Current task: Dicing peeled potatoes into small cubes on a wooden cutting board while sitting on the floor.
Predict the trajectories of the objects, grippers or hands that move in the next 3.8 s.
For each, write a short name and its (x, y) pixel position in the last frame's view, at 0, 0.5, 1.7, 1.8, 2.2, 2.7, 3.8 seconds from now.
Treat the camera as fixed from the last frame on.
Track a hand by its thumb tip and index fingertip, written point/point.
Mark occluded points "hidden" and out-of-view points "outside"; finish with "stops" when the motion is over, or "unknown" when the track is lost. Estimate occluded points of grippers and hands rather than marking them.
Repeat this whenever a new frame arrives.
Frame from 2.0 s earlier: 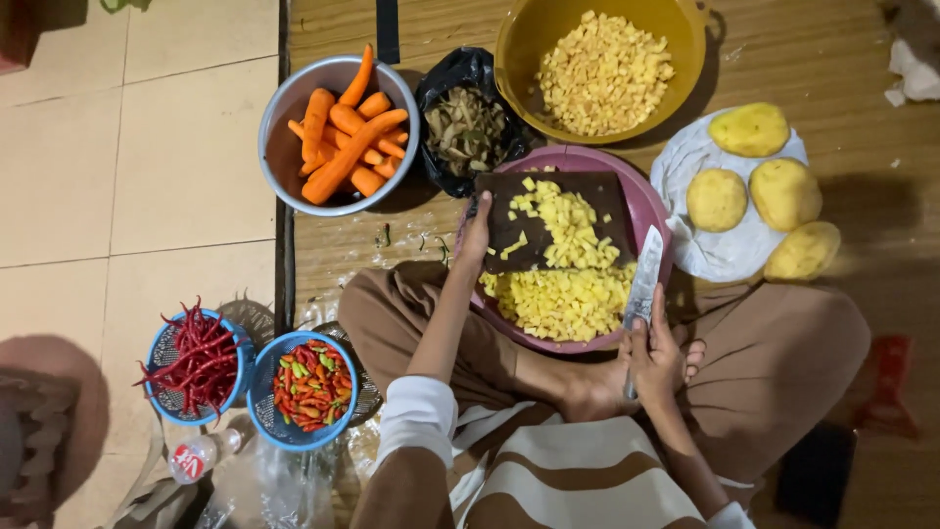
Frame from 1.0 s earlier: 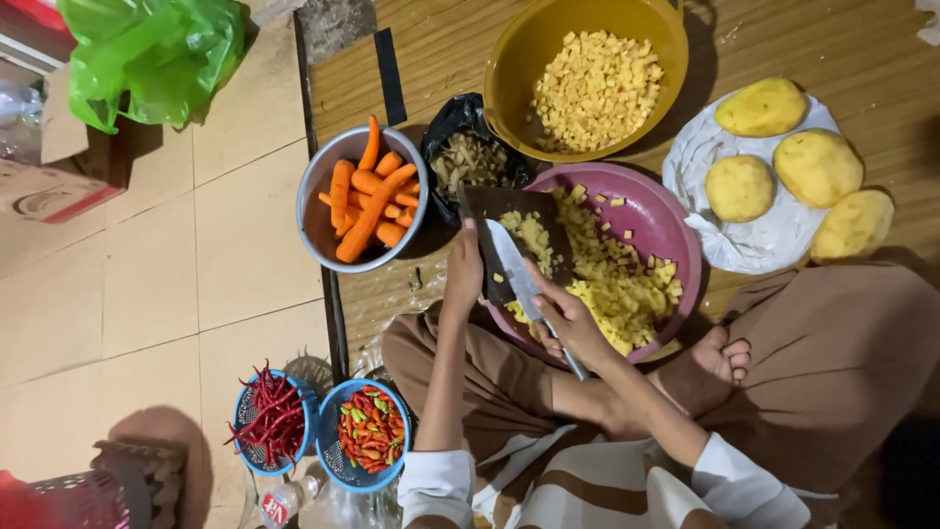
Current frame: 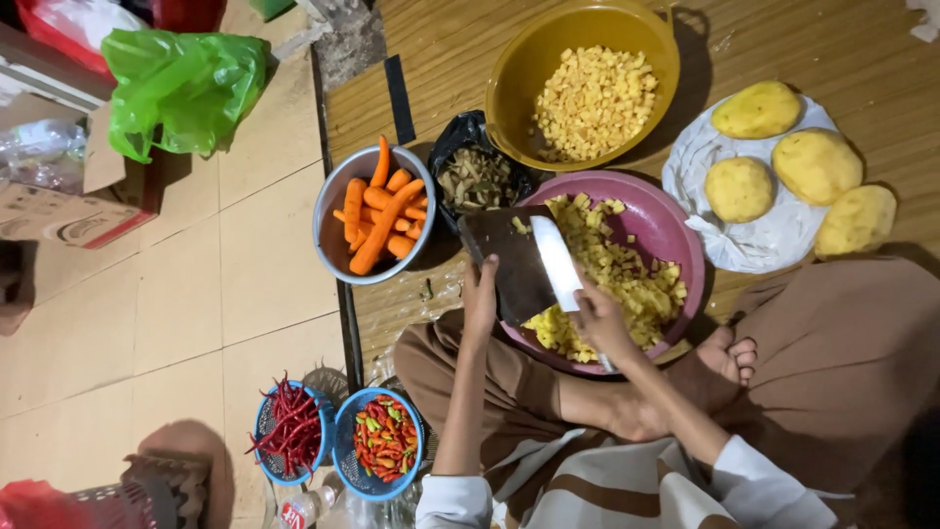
dark wooden cutting board: (514, 264) (503, 284) (446, 333) (417, 353) (374, 359) (390, 340) (390, 340)
steel kitchen knife: (567, 287) (597, 277) (633, 285) (647, 283) (666, 279) (670, 281) (690, 274)
left hand: (502, 244)/(482, 247) (469, 297)/(452, 289) (382, 341)/(399, 346) (364, 370)/(383, 367) (342, 402)/(352, 391) (400, 387)/(410, 389) (497, 287)/(492, 287)
right hand: (574, 298)/(572, 265) (603, 280)/(606, 246) (633, 288)/(646, 248) (651, 290)/(666, 253) (669, 286)/(687, 253) (670, 289)/(684, 255) (665, 296)/(697, 283)

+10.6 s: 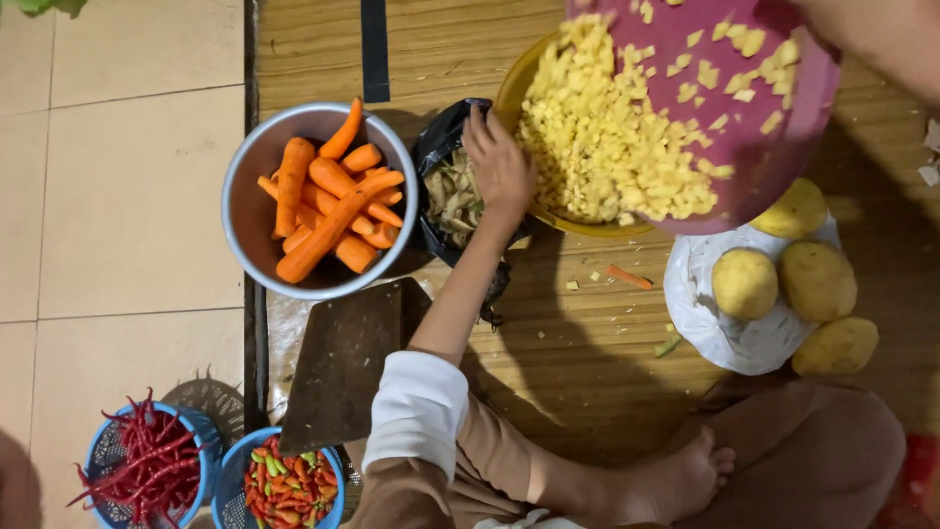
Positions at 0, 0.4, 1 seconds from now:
pink plastic basin: hidden (696, 61) (662, 34)
left hand: (529, 153)/(495, 117) (526, 182)/(506, 146) (524, 180)/(502, 158)

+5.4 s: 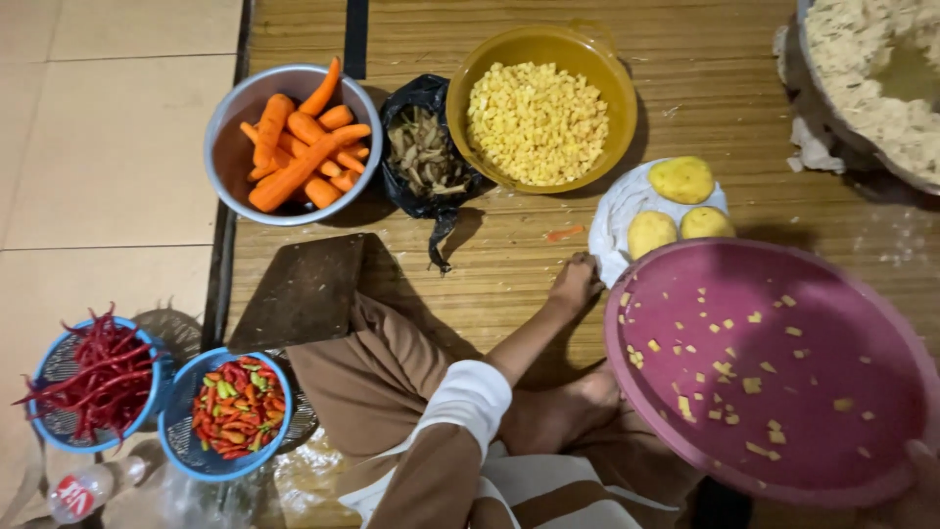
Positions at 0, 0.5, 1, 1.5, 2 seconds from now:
steel kitchen knife: hidden hidden (716, 311) (654, 314) (642, 303)
pink plastic basin: hidden (750, 362) (580, 289) (537, 280) (537, 280)
left hand: (595, 286)/(593, 273) (622, 208)/(630, 203) (552, 214)/(572, 204) (522, 323)/(521, 303) (549, 383)/(563, 356)

